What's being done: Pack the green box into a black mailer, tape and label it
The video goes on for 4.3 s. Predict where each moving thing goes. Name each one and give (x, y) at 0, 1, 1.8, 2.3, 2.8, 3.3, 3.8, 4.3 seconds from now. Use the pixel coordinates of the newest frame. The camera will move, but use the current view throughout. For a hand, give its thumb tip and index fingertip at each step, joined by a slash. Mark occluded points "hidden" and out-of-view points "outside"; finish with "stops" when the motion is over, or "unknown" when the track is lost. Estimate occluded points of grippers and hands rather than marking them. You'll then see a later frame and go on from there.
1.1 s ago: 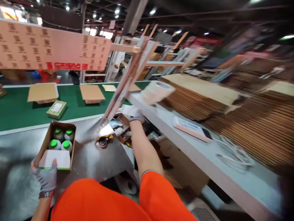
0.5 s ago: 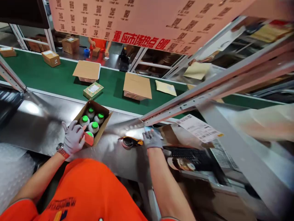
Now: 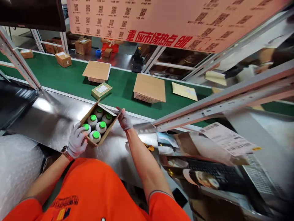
green cardboard box of bottles: (98, 124) (104, 131) (104, 136) (101, 128) (103, 130) (102, 129) (101, 133) (109, 138)
left hand: (84, 139)/(87, 135) (97, 135)/(89, 119) (88, 153)/(94, 137) (90, 130)/(85, 122) (103, 131)/(100, 114) (101, 142)/(100, 122) (99, 144)/(102, 129) (102, 146)/(109, 132)

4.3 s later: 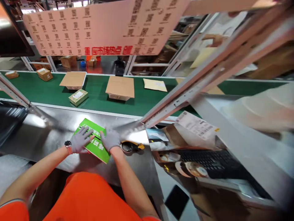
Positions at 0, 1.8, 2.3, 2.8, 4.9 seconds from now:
green cardboard box of bottles: (93, 141) hidden (99, 129) (105, 133) (94, 135)
basket topped with flat brown cardboard: (120, 88) (120, 88) (120, 88) (116, 88) (32, 123)
small green patterned parcel with white label: (79, 97) hidden (79, 87) stops

